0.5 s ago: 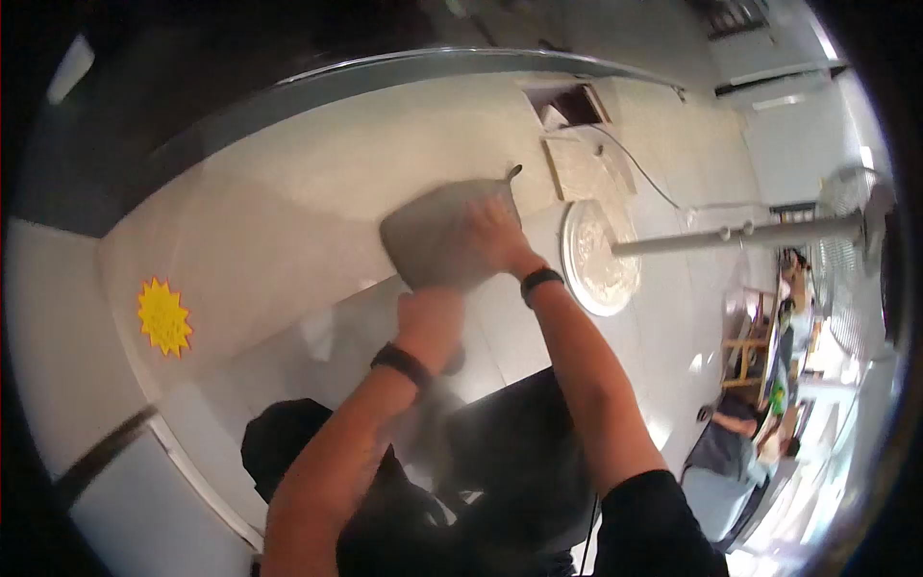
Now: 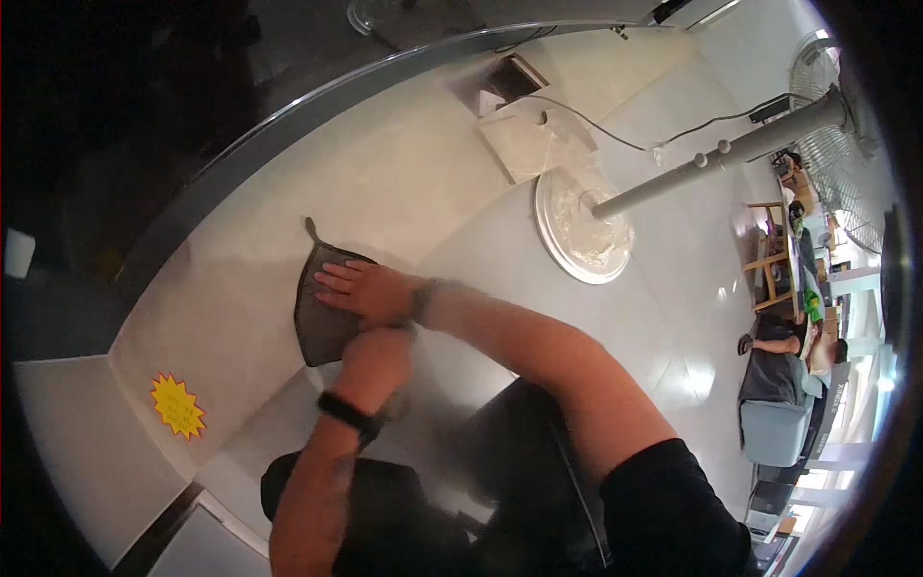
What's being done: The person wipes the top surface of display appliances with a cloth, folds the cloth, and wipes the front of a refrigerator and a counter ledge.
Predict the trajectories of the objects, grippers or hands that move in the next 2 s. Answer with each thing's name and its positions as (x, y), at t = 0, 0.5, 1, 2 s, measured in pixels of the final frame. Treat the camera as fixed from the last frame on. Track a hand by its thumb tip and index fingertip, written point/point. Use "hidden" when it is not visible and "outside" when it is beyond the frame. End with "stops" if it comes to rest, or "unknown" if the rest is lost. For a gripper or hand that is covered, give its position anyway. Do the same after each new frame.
gray cleaning cloth: (329, 306) (380, 288) (365, 286) (485, 318)
left hand: (390, 358)/(389, 351) (364, 307)/(362, 294) (328, 347)/(330, 329) (467, 349)/(469, 348)
right hand: (354, 331)/(318, 296) (379, 279)/(366, 264) (394, 283)/(367, 262) (491, 271)/(495, 264)

